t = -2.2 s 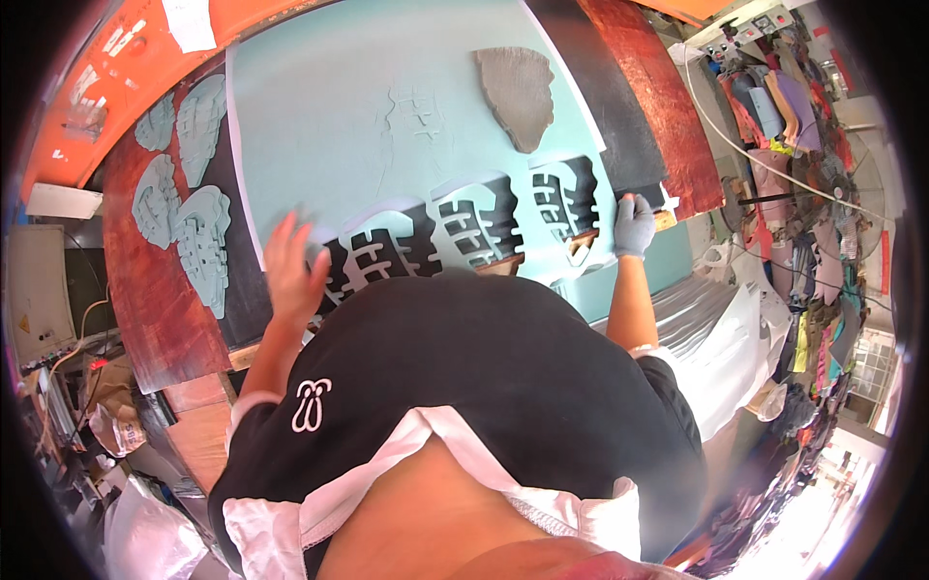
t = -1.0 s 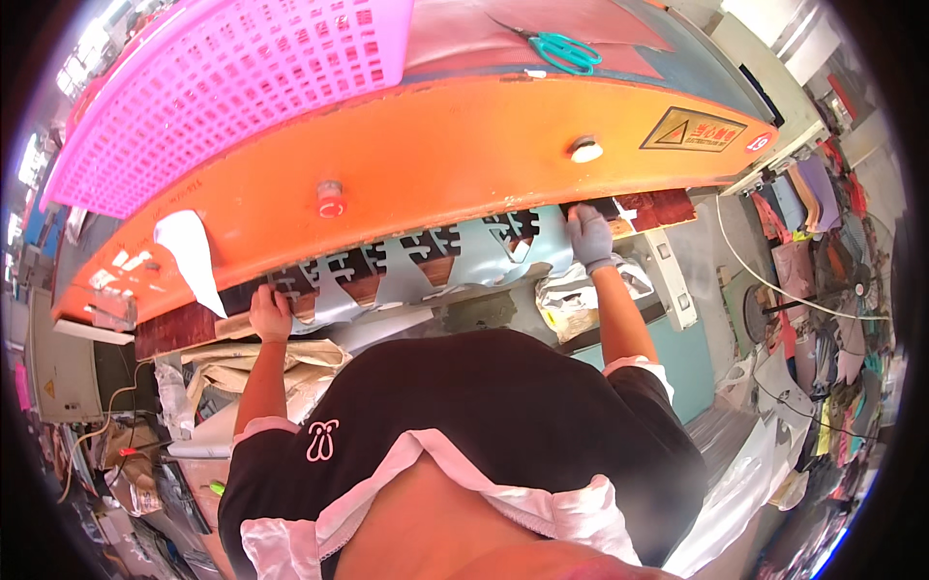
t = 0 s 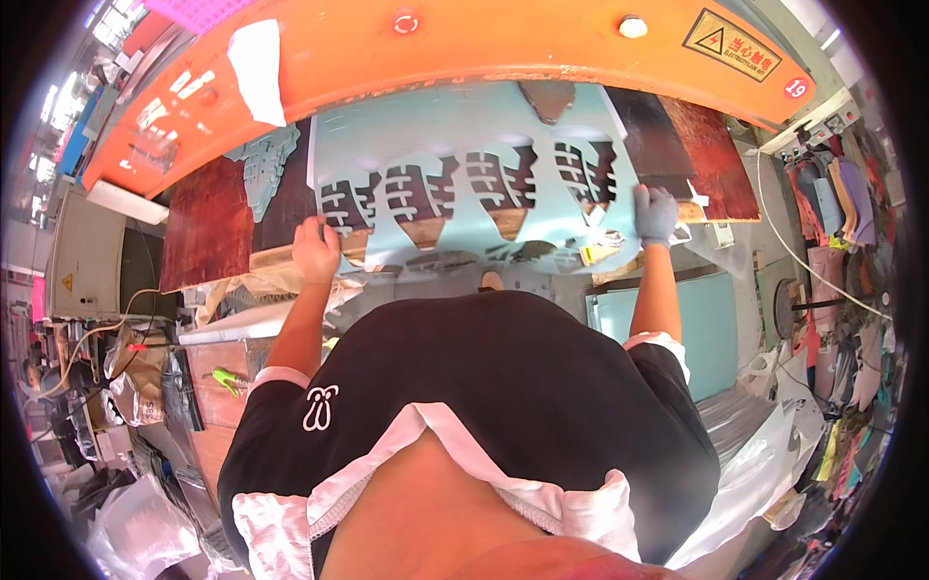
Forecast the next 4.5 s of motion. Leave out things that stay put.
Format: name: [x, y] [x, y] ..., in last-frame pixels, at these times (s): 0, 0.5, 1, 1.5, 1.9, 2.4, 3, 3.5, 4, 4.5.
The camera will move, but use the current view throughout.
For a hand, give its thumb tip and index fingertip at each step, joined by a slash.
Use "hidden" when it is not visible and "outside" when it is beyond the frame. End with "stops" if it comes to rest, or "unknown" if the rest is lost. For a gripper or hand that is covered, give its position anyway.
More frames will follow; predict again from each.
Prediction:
gray metal cutting die: [547, 99] [547, 99] [611, 197] [711, 257] [782, 266] stops
large teal sheet with cutouts: [462, 152] [494, 259] [494, 259] [494, 259] [499, 251] [508, 265] [508, 242] [525, 276] [524, 284] [546, 257]
red sliding board with black cutting mat: [462, 177] [454, 268] [477, 298] [488, 298] stops
bunch of teal cut shoe pieces: hidden hidden hidden hidden hidden hidden [389, 327] [461, 143] [497, 54] [501, 304]
left hand: [327, 227]/[322, 221] [354, 374]/[351, 368] [369, 416]/[364, 410] [363, 399]/[345, 386] [344, 337]/[351, 343] [382, 402]/[362, 383] [382, 353]/[413, 336] [409, 371]/[432, 357] [417, 389]/[447, 377] [473, 366]/[499, 348]
right hand: [639, 187]/[643, 200] [608, 238]/[643, 208] [592, 228]/[626, 192] [706, 264]/[726, 245] [674, 285]/[678, 279] [684, 318]/[698, 301] [406, 364]/[387, 334] [458, 95]/[460, 99] [516, 50]/[510, 50] [539, 374]/[515, 339]

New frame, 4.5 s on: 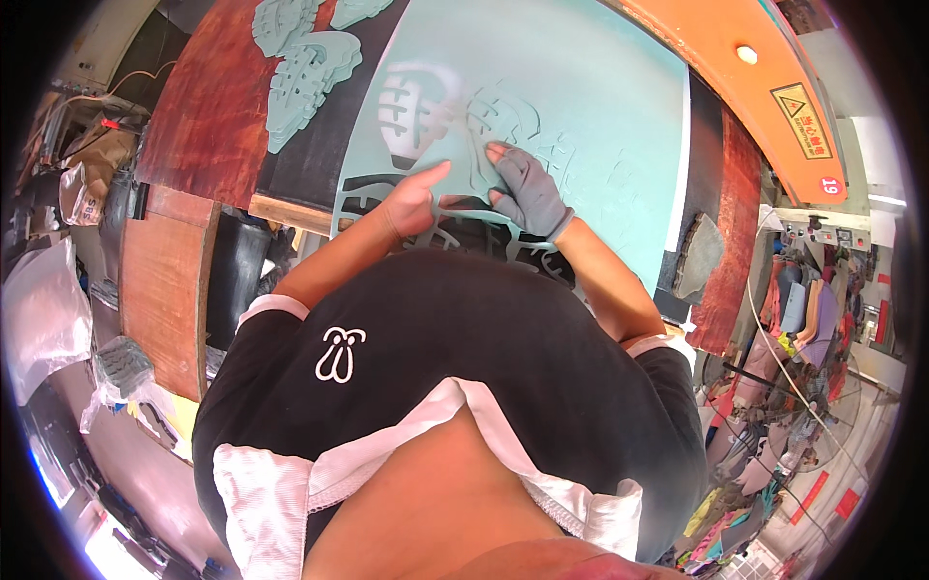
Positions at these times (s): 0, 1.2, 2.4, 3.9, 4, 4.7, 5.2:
large teal sheet with cutouts: [537, 123] [533, 120] [541, 164] [572, 142] [573, 140] [584, 160] [588, 154]
bunch of teal cut shoe pieces: [496, 123] [500, 125] [588, 162] [754, 98] [756, 106] [654, 194] [663, 201]
left hand: [446, 161]/[469, 164] [452, 161]/[481, 163] [436, 171]/[451, 179] [544, 220]/[554, 226] [544, 220]/[554, 226] [511, 251]/[507, 239] [614, 243]/[626, 244]
right hand: [495, 193]/[493, 153] [495, 163]/[496, 145] [585, 204]/[586, 190] [776, 110]/[761, 111] [776, 122]/[762, 122] [643, 238]/[653, 224] [652, 256]/[651, 229]

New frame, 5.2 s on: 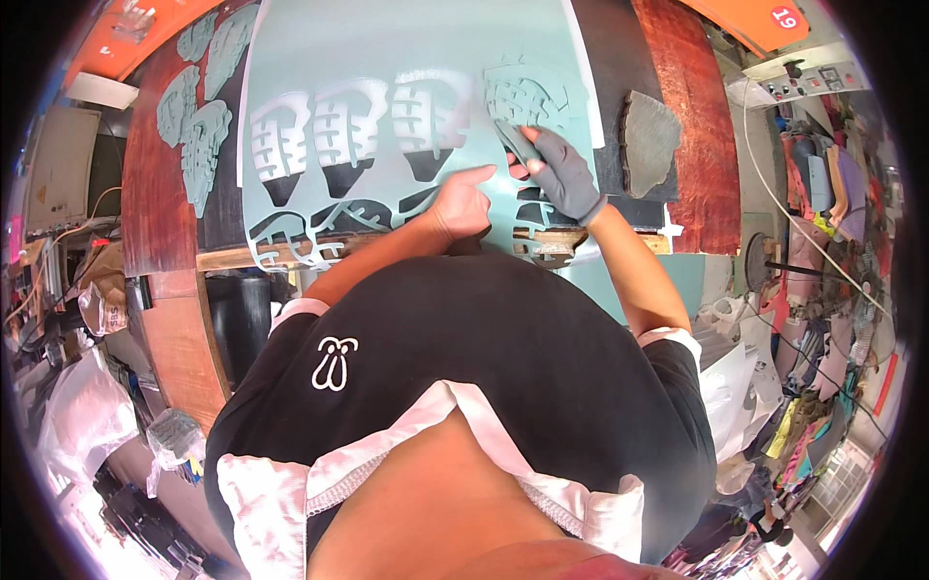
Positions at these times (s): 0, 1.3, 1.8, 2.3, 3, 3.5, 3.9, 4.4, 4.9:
large teal sheet with cutouts: [421, 94] [417, 72] [305, 107] [321, 140] [287, 71] [403, 96] [408, 108] stops
bunch of teal cut shoe pieces: [523, 99] outside [414, 69] [193, 113] [155, 206] stops
left hand: [489, 164]/[512, 159] [500, 169]/[505, 130] [369, 100]/[346, 65] [243, 195]/[230, 188] [271, 213]/[255, 205] [259, 215]/[267, 216] [247, 247]/[236, 234] [363, 122]/[352, 90] [309, 145]/[302, 121]
right hand: [525, 160]/[521, 133] outside outside/[420, 9] [151, 102]/[159, 94] [231, 155]/[225, 131] [613, 158]/[621, 165] [612, 189]/[620, 184] [636, 144]/[678, 136] [644, 132]/[674, 120]

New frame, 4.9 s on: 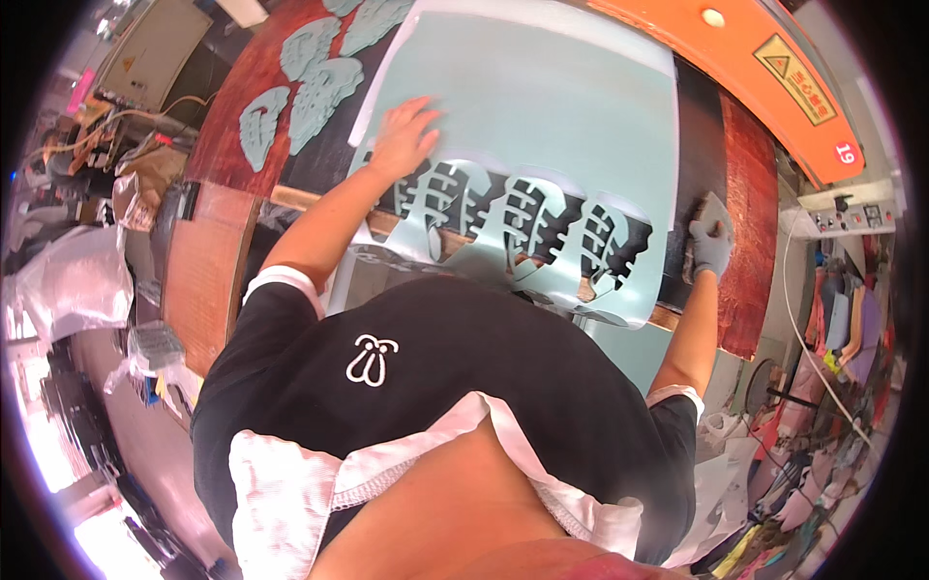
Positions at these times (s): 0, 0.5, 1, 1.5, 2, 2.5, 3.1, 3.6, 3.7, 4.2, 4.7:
gray metal cutting die: [708, 232] [554, 122] [415, 70] [418, 82] [427, 82] [422, 88] stops
large teal sheet with cutouts: [530, 145] [530, 145] [530, 145] [530, 145] [530, 145] [530, 145] [530, 145] [530, 145] [530, 145] [510, 137] [497, 155]
red sliding board with black cutting mat: [508, 138] [508, 138] [508, 138] [508, 138] [508, 138] [508, 138] [508, 138] [508, 138] [508, 138] [484, 139] [489, 163]
left hand: [433, 137]/[434, 115] [384, 157]/[391, 138] [385, 158]/[386, 137] [396, 78]/[396, 59] [403, 65]/[408, 46] [401, 106]/[406, 85] [389, 121]/[396, 102] [380, 121]/[383, 100] [361, 148]/[363, 127] [353, 184]/[341, 194] [357, 171]/[346, 181]
right hand: [695, 225]/[722, 222] [555, 120]/[584, 109] [409, 93]/[449, 65] [443, 149]/[465, 103] [429, 143]/[454, 100] [515, 137]/[546, 119] [546, 182]/[574, 166] [577, 192]/[602, 179] [632, 222]/[653, 220] [654, 272]/[661, 278] [666, 217]/[670, 215]

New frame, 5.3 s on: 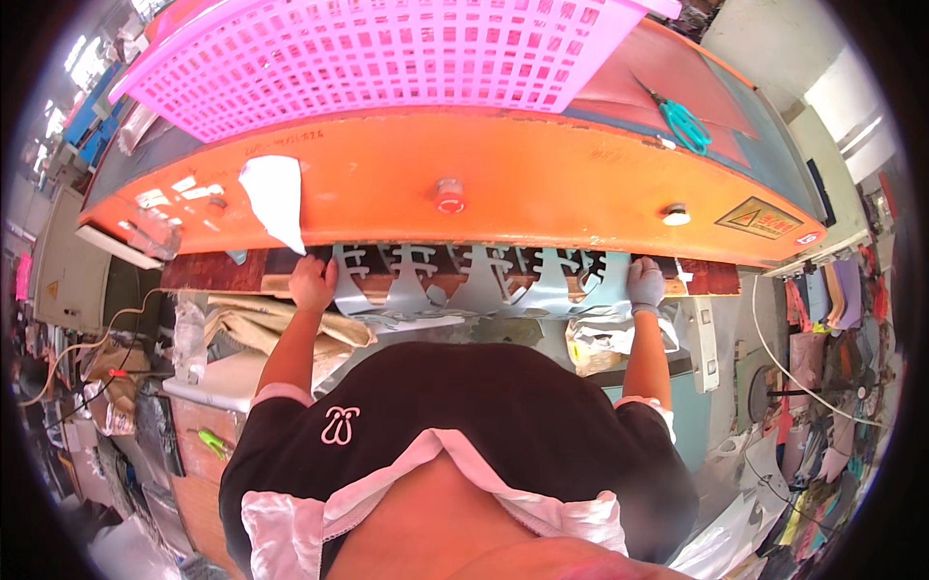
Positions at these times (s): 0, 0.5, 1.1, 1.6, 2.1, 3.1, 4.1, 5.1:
gray metal cutting die: [395, 199] [395, 199] [395, 199] [395, 199] [409, 327] [497, 304] [461, 279] [461, 279]
large teal sheet with cutouts: [479, 271] [474, 286] [428, 410] [392, 543] [392, 543] [392, 543] [442, 557] [486, 545]
red sliding board with black cutting mat: [464, 275] [459, 274] [403, 396] [377, 517] [377, 517] [377, 517] [427, 525] [477, 512]
left hand: [333, 263]/[323, 277] [340, 263]/[326, 276] [339, 422]/[326, 435] [343, 480]/[335, 478] [350, 426]/[347, 407] [349, 425]/[349, 407] [352, 506]/[342, 514] [326, 481]/[323, 487]
right hand: [640, 260]/[639, 263] [634, 259]/[635, 267] [652, 391]/[652, 393] [573, 421]/[603, 403] [355, 425]/[376, 377] [425, 422]/[454, 386] [594, 483]/[605, 477] [641, 434]/[642, 431]

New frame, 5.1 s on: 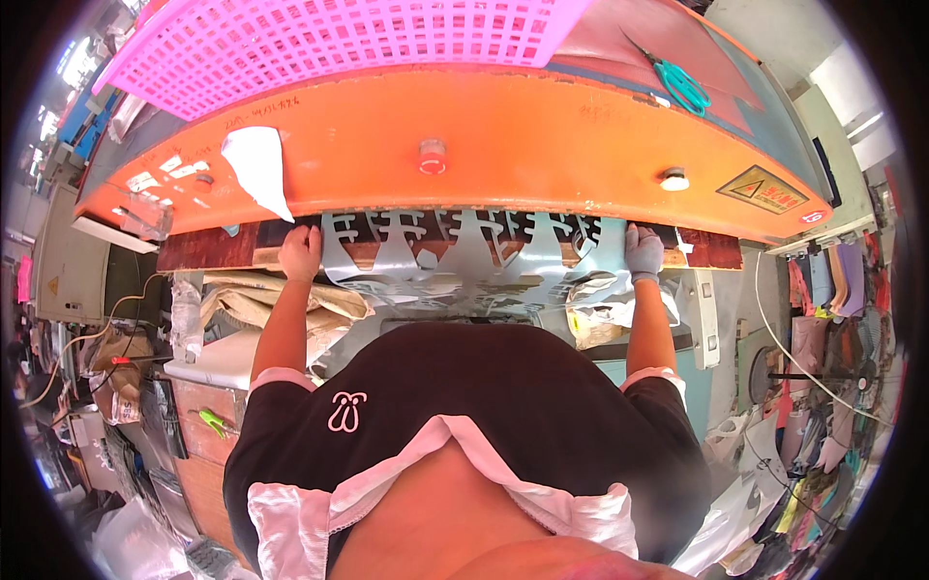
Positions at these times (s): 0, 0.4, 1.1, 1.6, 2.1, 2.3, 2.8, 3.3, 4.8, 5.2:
gray metal cutting die: [468, 171] [468, 171] [468, 171] [468, 171] [425, 365] [424, 355] [486, 353] [510, 360] [493, 354] hidden
large teal sheet with cutouts: [472, 242] [471, 246] [434, 417] [448, 467] [448, 467] [448, 467] [448, 467] [448, 467] [465, 493] [481, 447]
red sliding board with black cutting mat: [464, 244] [457, 236] [418, 385] [430, 428] [430, 428] [430, 428] [430, 428] [430, 428] [452, 453] [469, 424]
left hand: [315, 226]/[308, 242] [319, 226]/[311, 243] [323, 424]/[316, 429] [381, 425]/[375, 399] [392, 410]/[385, 382] [396, 410]/[382, 381] [401, 416]/[397, 392] [402, 416]/[398, 393] [328, 485]/[318, 478] [320, 469]/[313, 467]
right hand: [631, 227]/[632, 235] [631, 229]/[632, 237] [622, 386]/[637, 371] [538, 403]/[554, 377] [440, 394]/[469, 350] [393, 388]/[428, 339] [460, 378]/[494, 326] [479, 386]/[513, 344] [623, 454]/[635, 447] [676, 440]/[668, 425]

